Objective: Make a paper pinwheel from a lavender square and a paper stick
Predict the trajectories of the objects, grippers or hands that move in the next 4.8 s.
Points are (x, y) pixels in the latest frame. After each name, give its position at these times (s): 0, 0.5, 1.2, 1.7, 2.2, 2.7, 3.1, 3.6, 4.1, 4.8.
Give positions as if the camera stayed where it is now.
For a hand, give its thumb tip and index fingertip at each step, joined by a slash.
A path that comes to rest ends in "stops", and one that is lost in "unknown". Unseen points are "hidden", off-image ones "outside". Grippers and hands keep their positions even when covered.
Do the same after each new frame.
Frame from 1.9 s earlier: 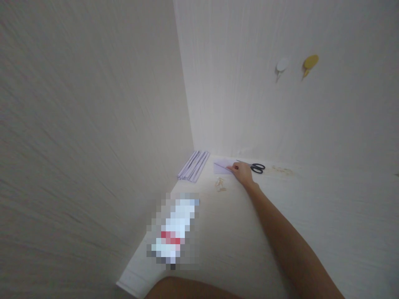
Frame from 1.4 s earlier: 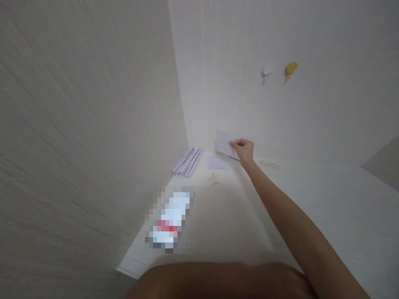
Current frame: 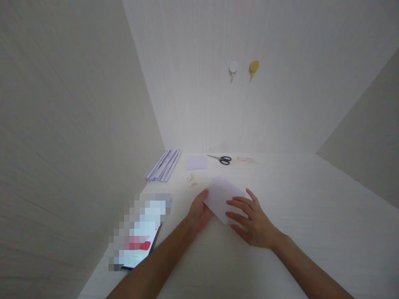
lavender paper square: (225, 198) (225, 206) (230, 210) (231, 209) (232, 207) (231, 207) (232, 208) (237, 222) (237, 200) (238, 197)
left hand: (210, 190)/(215, 188) (222, 199)/(223, 203) (228, 207)/(222, 217) (226, 203)/(226, 214) (229, 207)/(231, 207) (228, 206)/(231, 207) (228, 205)/(231, 207) (229, 211)/(226, 220) (226, 184)/(227, 184) (229, 176)/(232, 176)
right hand: (233, 223)/(227, 216) (234, 223)/(233, 224) (233, 205)/(235, 209) (236, 201)/(235, 205) (236, 200)/(235, 204) (237, 200)/(235, 205) (237, 199)/(235, 205) (234, 208)/(236, 208) (244, 196)/(246, 201) (248, 200)/(251, 206)

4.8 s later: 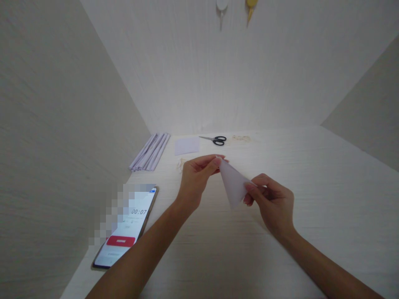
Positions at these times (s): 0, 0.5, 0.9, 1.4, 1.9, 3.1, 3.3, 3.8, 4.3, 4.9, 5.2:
lavender paper square: (234, 183) (233, 182) (231, 183) (219, 190) (218, 190) (240, 167) (241, 168) stops
left hand: (222, 158)/(226, 157) (220, 157)/(224, 158) (218, 157)/(223, 159) (214, 157)/(216, 164) (213, 157)/(215, 163) (233, 183)/(232, 192) (233, 186)/(231, 194) stops
right hand: (246, 185)/(249, 191) (245, 185)/(249, 192) (244, 187)/(247, 193) (232, 194)/(243, 204) (231, 193)/(240, 203) (249, 176)/(259, 186) (251, 176)/(260, 185) (253, 174)/(262, 184) stops

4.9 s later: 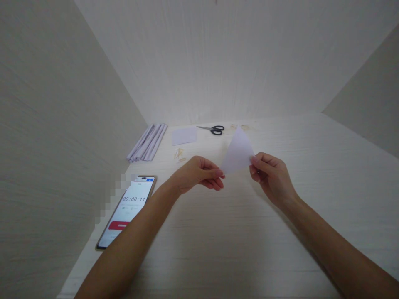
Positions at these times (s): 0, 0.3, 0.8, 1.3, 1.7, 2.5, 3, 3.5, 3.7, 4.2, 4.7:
lavender paper square: (239, 153) (238, 153) (242, 149) (253, 153) (250, 151) (219, 161) (216, 181) (215, 179) (215, 178) (214, 176) (212, 181)
left hand: (225, 174)/(224, 179) (226, 174)/(223, 180) (231, 172)/(225, 178) (240, 176)/(237, 185) (233, 168)/(232, 169) (202, 159)/(196, 158) (198, 187)/(202, 187) (206, 198)/(215, 186) (214, 205)/(219, 187) (217, 208)/(219, 187) (195, 212)/(196, 189)
right hand: (250, 158)/(256, 169) (250, 158)/(255, 168) (249, 158)/(250, 163) (232, 170)/(235, 178) (232, 169)/(232, 174) (229, 174)/(233, 174) (232, 180)/(228, 182) (236, 196)/(224, 184) (232, 205)/(222, 186) (225, 209)/(221, 187) (232, 210)/(230, 184)

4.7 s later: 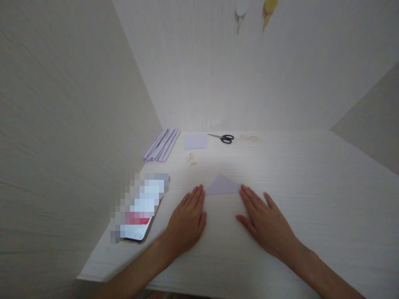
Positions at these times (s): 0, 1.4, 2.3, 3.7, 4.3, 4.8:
lavender paper square: (221, 186) (221, 185) (222, 188) (222, 188) (226, 186) (231, 187)
left hand: (204, 213)/(206, 192) (232, 219)/(228, 194) (205, 217)/(205, 193) (206, 217)/(205, 190) (221, 193)/(224, 191) (216, 182)/(216, 190)
right hand: (239, 215)/(238, 191) (233, 211)/(226, 193) (245, 216)/(241, 191) (247, 217)/(247, 190) (238, 194)/(230, 190) (238, 186)/(239, 192)

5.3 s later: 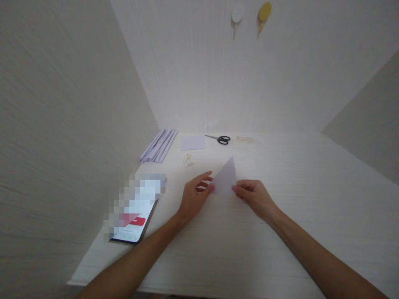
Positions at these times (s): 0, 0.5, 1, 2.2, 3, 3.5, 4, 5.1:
lavender paper square: (226, 179) (224, 189) (222, 194) (228, 185) (222, 192) (225, 188) (227, 190) (233, 186)
left hand: (215, 184)/(214, 175) (227, 201)/(223, 181) (220, 189)/(219, 187) (221, 187)/(223, 194) (219, 184)/(221, 194) (213, 179)/(218, 187) (217, 184)/(220, 193) (226, 192)/(224, 197)
right hand: (231, 187)/(233, 193) (229, 197)/(240, 199) (228, 192)/(224, 185) (229, 187)/(230, 186) (227, 190)/(222, 176) (229, 188)/(231, 181) (229, 191)/(230, 180) (228, 189)/(229, 186)

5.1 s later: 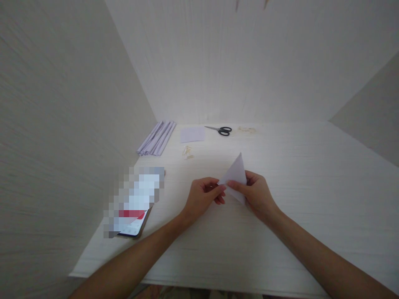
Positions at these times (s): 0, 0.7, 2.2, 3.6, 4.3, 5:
lavender paper square: (234, 179) (235, 180) (235, 190) (236, 191) (240, 197) (242, 226)
left hand: (227, 185)/(225, 190) (225, 183)/(226, 191) (222, 187)/(218, 196) (221, 192)/(220, 200) (225, 194)/(216, 204) (236, 194)/(229, 203)
right hand: (229, 182)/(230, 179) (228, 182)/(231, 180) (247, 167)/(243, 166) (256, 167)/(252, 166) (252, 167)/(253, 174) (229, 184)/(234, 193)

